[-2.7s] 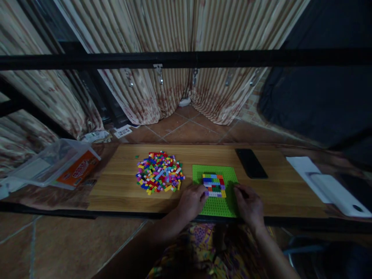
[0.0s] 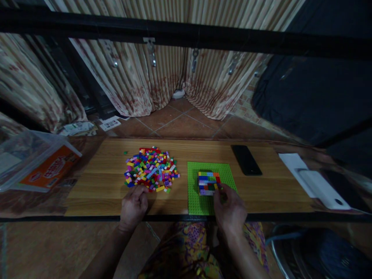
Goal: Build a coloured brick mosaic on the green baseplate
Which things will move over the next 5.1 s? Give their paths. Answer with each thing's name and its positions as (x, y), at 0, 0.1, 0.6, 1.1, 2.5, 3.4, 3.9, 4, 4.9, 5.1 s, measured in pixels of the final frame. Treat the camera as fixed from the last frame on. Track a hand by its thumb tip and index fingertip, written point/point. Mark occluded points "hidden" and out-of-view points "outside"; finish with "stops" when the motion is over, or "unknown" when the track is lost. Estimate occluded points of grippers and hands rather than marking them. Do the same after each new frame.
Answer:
long yellow brick: (160, 188) (160, 188) (160, 188) (160, 188) (160, 188) (159, 190) (179, 191) (183, 192) (222, 194) (225, 192)
left hand: (142, 193)/(148, 194) (142, 193)/(148, 194) (142, 193)/(148, 194) (142, 193)/(148, 193) (142, 195)/(149, 196) (146, 194)/(152, 191) (152, 197)/(156, 193) (152, 197)/(156, 193) (156, 193)/(156, 187) (156, 193)/(156, 187)
right hand: (217, 190)/(219, 185) (218, 189)/(218, 185) (217, 189)/(215, 186) (216, 190)/(213, 188) (181, 217)/(174, 213) (161, 191)/(158, 190) (157, 195)/(154, 198) (157, 195)/(154, 198) (227, 201)/(226, 198) (230, 199)/(228, 197)

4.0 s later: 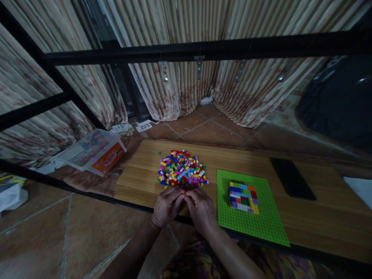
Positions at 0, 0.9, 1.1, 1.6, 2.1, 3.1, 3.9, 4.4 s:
long yellow brick: (213, 198) (260, 211) (263, 210) (261, 209) (251, 200) stops
right hand: (187, 195)/(184, 198) (267, 220)/(265, 217) (271, 218)/(268, 216) (269, 217)/(266, 216) (255, 207)/(252, 203) (250, 207)/(247, 203) (206, 205)/(199, 200) (194, 188)/(193, 186)

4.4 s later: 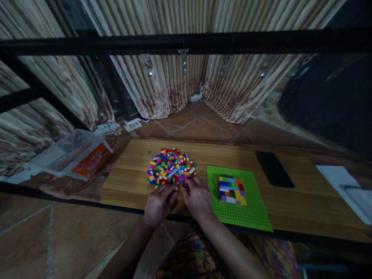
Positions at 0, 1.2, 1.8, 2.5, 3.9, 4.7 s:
small purple brick: (185, 185) (250, 201) (243, 200) (232, 189) hidden hidden
right hand: (184, 187)/(184, 184) (254, 201)/(251, 198) (247, 203)/(244, 199) (235, 189)/(229, 189) (234, 190)/(236, 187) unknown

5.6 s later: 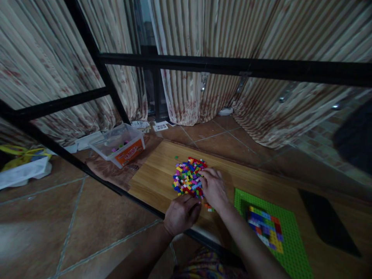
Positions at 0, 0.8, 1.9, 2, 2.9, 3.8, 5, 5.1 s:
dark blue brick: hidden (200, 175) (257, 219) (257, 220) (257, 223) stops
right hand: (202, 177)/(198, 174) (202, 172)/(198, 172) (263, 224)/(255, 221) (264, 225)/(255, 223) (279, 226)/(277, 218) (258, 217)/(273, 211) (202, 187)/(198, 181) (200, 186)/(197, 181)

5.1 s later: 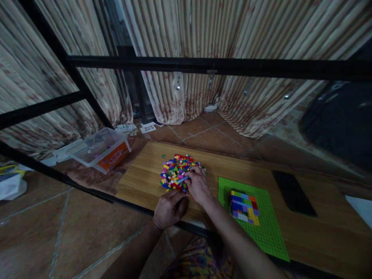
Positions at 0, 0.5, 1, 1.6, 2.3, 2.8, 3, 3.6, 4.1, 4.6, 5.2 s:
long light blue brick: (183, 179) (194, 193) (206, 215) (201, 200) (207, 200) stops
left hand: (184, 202)/(188, 198) (185, 200)/(188, 196) (183, 200)/(188, 197) (175, 192)/(180, 185) (172, 190)/(176, 188) (174, 192)/(176, 181) (176, 191)/(176, 179) (175, 192)/(180, 180) (176, 193)/(180, 181) (177, 191)/(179, 180) (178, 190)/(178, 181)
right hand: (186, 180)/(183, 176) (201, 195)/(197, 196) (216, 221)/(210, 219) (209, 201)/(206, 195) (185, 194)/(180, 190) (181, 187)/(181, 180) (183, 188)/(183, 179) (185, 189)/(184, 180) (185, 191)/(182, 184) (189, 190)/(183, 181) (184, 185)/(181, 183)

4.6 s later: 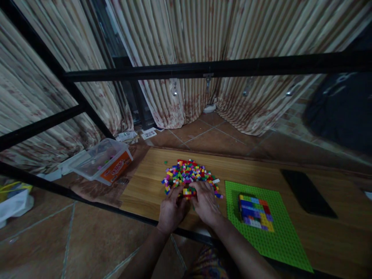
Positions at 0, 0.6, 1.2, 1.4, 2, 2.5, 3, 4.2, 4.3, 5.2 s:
long red brick: (189, 196) (183, 196) (183, 198) (181, 195) (181, 196) (179, 196) (179, 195) (181, 194) (184, 198) (251, 214)
small yellow brick: (186, 191) (183, 191) (181, 192) (181, 191) (181, 192) (179, 192) (177, 190) hidden hidden hidden
left hand: (184, 199)/(185, 187) (184, 198)/(183, 189) (183, 197)/(183, 192) (183, 198)/(186, 192) (182, 196)/(183, 193) (183, 197)/(184, 194) (181, 195)/(181, 192) (181, 196)/(179, 191) (185, 199)/(184, 195) (243, 214)/(247, 213)
right hand: (196, 196)/(189, 187) (190, 192)/(186, 190) (195, 190)/(191, 186) (185, 192)/(180, 189) (188, 188)/(183, 188) (185, 193)/(181, 191) (191, 189)/(186, 187) (195, 194)/(191, 189) (194, 201)/(190, 194) (261, 219)/(255, 214)

